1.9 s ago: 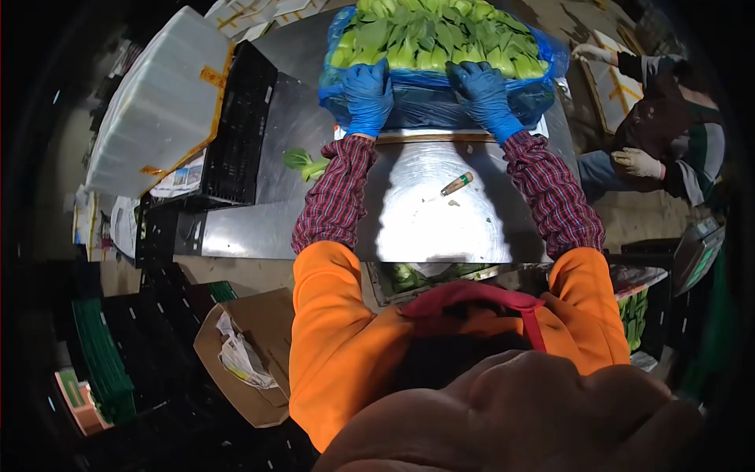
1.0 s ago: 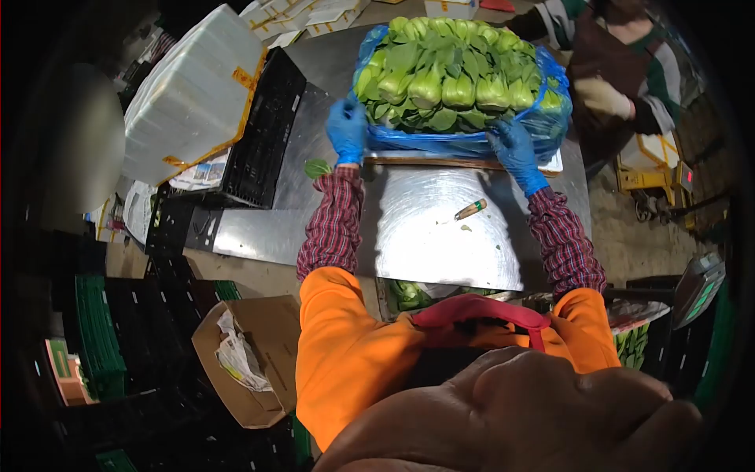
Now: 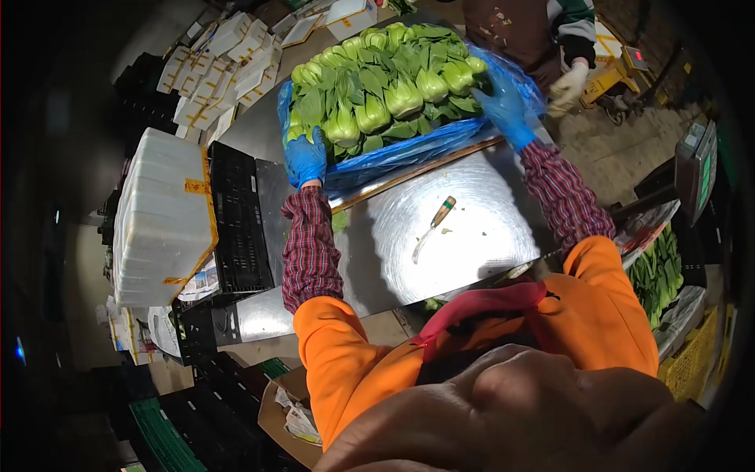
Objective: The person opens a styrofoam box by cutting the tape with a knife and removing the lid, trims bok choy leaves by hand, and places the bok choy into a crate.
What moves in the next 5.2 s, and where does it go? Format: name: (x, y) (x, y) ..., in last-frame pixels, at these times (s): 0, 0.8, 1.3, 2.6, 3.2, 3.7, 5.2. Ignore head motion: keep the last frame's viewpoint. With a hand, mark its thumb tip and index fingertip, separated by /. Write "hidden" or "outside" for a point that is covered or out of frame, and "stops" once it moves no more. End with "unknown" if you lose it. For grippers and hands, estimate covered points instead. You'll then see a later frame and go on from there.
blue plastic liner: (413, 153) (398, 160) stops
large bok choy head: (401, 92) (401, 92) (401, 92) (347, 124) (349, 121) (361, 112) (354, 166)
bunch of bok choy: (439, 74) (439, 74) (401, 84) (387, 97) (394, 96) (399, 98) (352, 116)
left hand: (320, 129)/(305, 140) (365, 125)/(319, 118) (329, 127)/(301, 126) (317, 115)/(315, 118) (335, 118)/(331, 115) (356, 105)/(358, 102) (327, 164)/(343, 142)
right hand: (469, 92)/(475, 74) (455, 62)/(471, 38) (411, 83)/(426, 53) (401, 78)/(413, 68) (408, 81)/(416, 81) (415, 94)/(421, 93) (376, 143)/(383, 92)

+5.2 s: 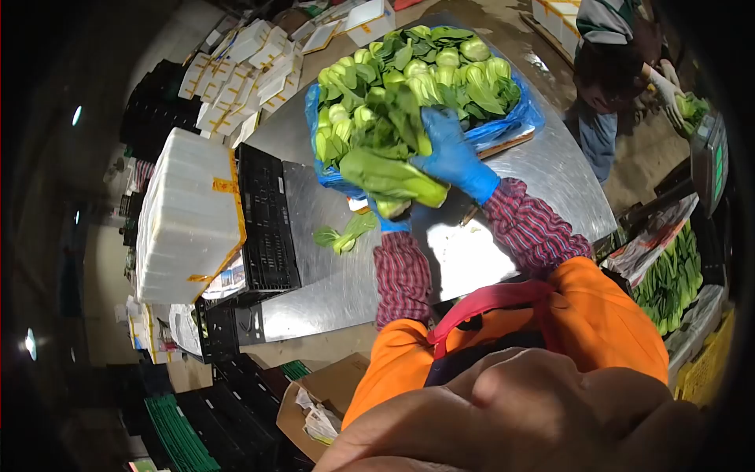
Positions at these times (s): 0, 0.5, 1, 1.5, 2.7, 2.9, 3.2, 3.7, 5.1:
large bok choy head: (392, 179) (468, 265) (457, 242) (495, 254) (483, 246) (473, 248) (423, 241) (434, 247) (414, 250)
bok choy head: hidden hidden (520, 211) (542, 181) (529, 199) stops
bunch of bok choy: (392, 132) (476, 216) (489, 229) (452, 242) (454, 258) stops
left hand: (363, 175)/(380, 153) (451, 248)/(454, 234) (455, 249)/(462, 242) (432, 264)/(428, 264) (481, 260)/(480, 262) (461, 255)/(466, 252) (409, 254)/(421, 240) (411, 255)/(437, 241) (445, 275)/(421, 256)
right hand: (415, 160)/(423, 108) (490, 247)/(497, 205) (511, 241)/(520, 204) (540, 201)/(549, 180) (518, 259)/(521, 225) (506, 255)/(505, 223) (489, 260)/(484, 232) (485, 235)/(482, 225) (442, 250)/(440, 239)

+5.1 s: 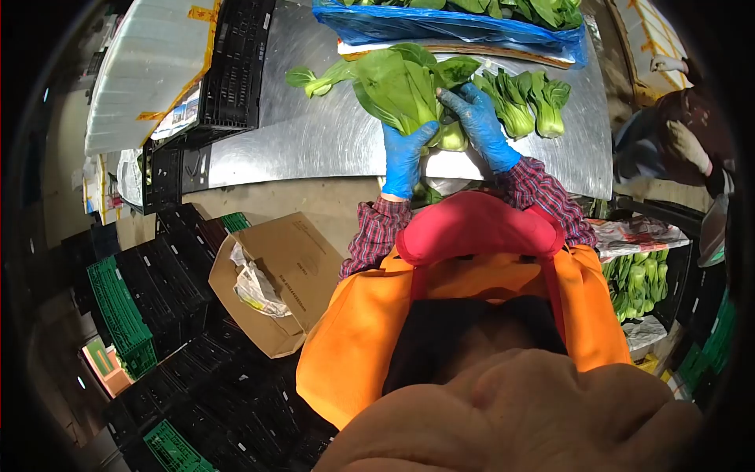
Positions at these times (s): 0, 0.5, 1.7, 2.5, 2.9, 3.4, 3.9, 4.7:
large bok choy head: (401, 94) (412, 103) (355, 135) (433, 79) (431, 92) (442, 99) (469, 112) (550, 140)
loose bok choy leaf: (455, 71) (454, 75) (381, 67) (355, 112) stops
left hand: (433, 124)/(410, 97) (422, 124)/(412, 110) (339, 156)/(361, 143) (397, 143)/(401, 107) (580, 267)/(622, 227) (549, 213)/(625, 193) (573, 194)/(641, 168) (624, 173)/(655, 148)
right hand: (439, 92)/(440, 85) (449, 75)/(450, 63) (358, 48)/(364, 29) (446, 66)/(415, 75) (447, 110)/(428, 105) (468, 92)/(445, 95) (515, 136)/(508, 128) (535, 202)/(544, 194)

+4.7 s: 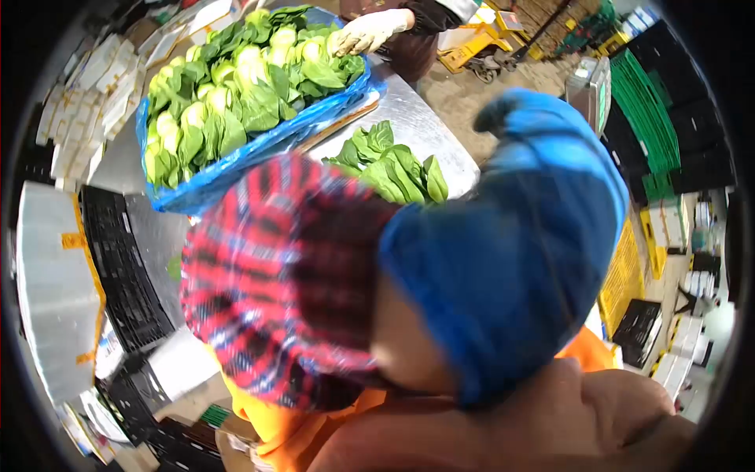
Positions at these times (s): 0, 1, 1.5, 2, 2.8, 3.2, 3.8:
large bok choy head: (401, 177) (570, 239) (550, 230) hidden hidden hidden hidden
bok choy head: (378, 153) (378, 153) (378, 153) (378, 153) (386, 141) (435, 152) (549, 215)
left hand: (454, 204)/(467, 153) (439, 261)/(435, 248) (432, 265)/(427, 259) (416, 271)/(402, 266) (373, 196)/(372, 196) (366, 179)/(367, 180) (368, 174)/(370, 178)
right hand: (425, 238)/(427, 226) (569, 246)/(569, 241) (555, 244)/(565, 227) (539, 240)/(542, 222) (410, 148)/(396, 150) (469, 171)/(447, 168) (547, 222)/(553, 214)

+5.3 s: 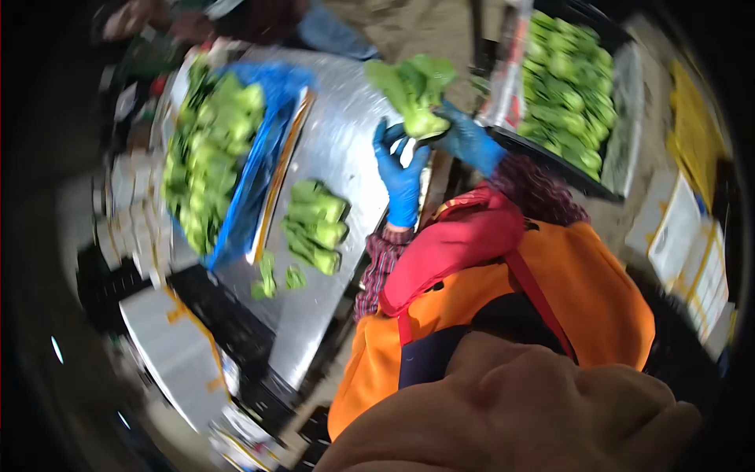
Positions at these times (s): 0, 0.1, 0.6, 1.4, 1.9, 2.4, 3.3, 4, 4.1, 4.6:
bok choy head: (413, 97) (425, 96) (589, 102) (577, 122) (560, 117) hidden hidden hidden hidden hidden
bunch of bok choy: (315, 224) (315, 224) (315, 224) (315, 224) (315, 224) (315, 224) (310, 228) (301, 218) (302, 206) (506, 103)
left hand: (432, 151)/(391, 121) (439, 156)/(407, 122) (372, 193)/(370, 183) (365, 211)/(369, 202) (361, 222)/(361, 214) (332, 246)/(328, 244) (312, 258)/(309, 259) (313, 251)/(314, 241) (307, 240)/(316, 227) (476, 117)/(494, 115)
right hand: (430, 107)/(415, 97) (456, 104)/(442, 94) (588, 116)/(590, 106) (595, 148)/(592, 131) (589, 163)/(584, 148) (577, 146)/(578, 130) (320, 197)/(321, 193) (331, 218)/(323, 184) (338, 211)/(335, 173) (547, 123)/(534, 111)

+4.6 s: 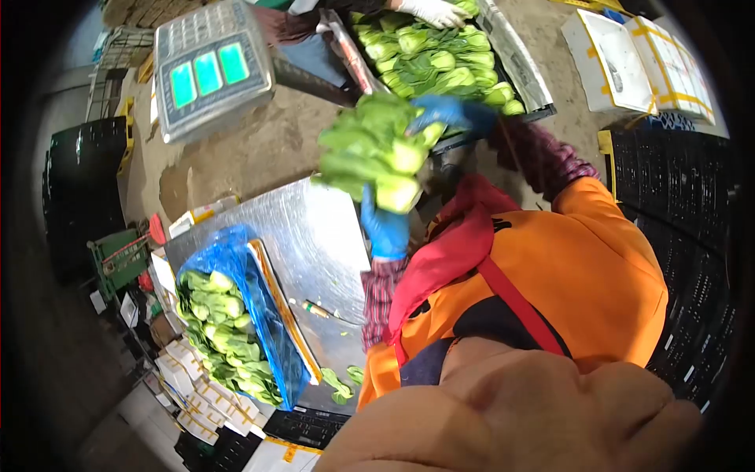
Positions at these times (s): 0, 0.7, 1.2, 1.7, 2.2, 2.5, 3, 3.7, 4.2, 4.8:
bunch of bok choy: (377, 151) (454, 73) (461, 60) (455, 78) (438, 87) (438, 87) hidden hidden hidden hidden
loose bok choy leaf: (356, 374) (356, 374) (356, 374) (356, 374) (356, 374) (356, 374) (345, 389) hidden hidden hidden
small bok choy sprig: (337, 387) (337, 387) (337, 387) (337, 387) (337, 387) (337, 387) (334, 395) (329, 406) stops
small wooden-handled knife: (324, 313) (324, 313) (324, 313) (324, 313) (324, 313) (324, 313) (329, 318) (340, 330) stops
long-leafed bok choy head: hidden hidden hidden hidden hidden hidden (255, 381) (255, 381) (248, 361) (241, 372)
broad-leafed bok choy head: hidden hidden hidden hidden hidden hidden (238, 355) (238, 355) (243, 323) (242, 335)
left hand: (365, 188)/(380, 167) (483, 65)/(499, 63) (493, 76)/(504, 77) (388, 133)/(395, 126) (350, 257)/(348, 251) (359, 335)/(355, 339) (343, 377)/(334, 388) (257, 406)/(255, 403) (238, 364)/(230, 370) (237, 369)/(228, 380)
right hand: (424, 130)/(406, 128) (482, 56)/(471, 46) (475, 30)/(459, 17) (473, 45)/(463, 33) (401, 158)/(395, 158) (351, 257)/(344, 264) (321, 323)/(316, 327) (292, 367)/(288, 360) (227, 351)/(215, 339) (225, 356)/(211, 348)

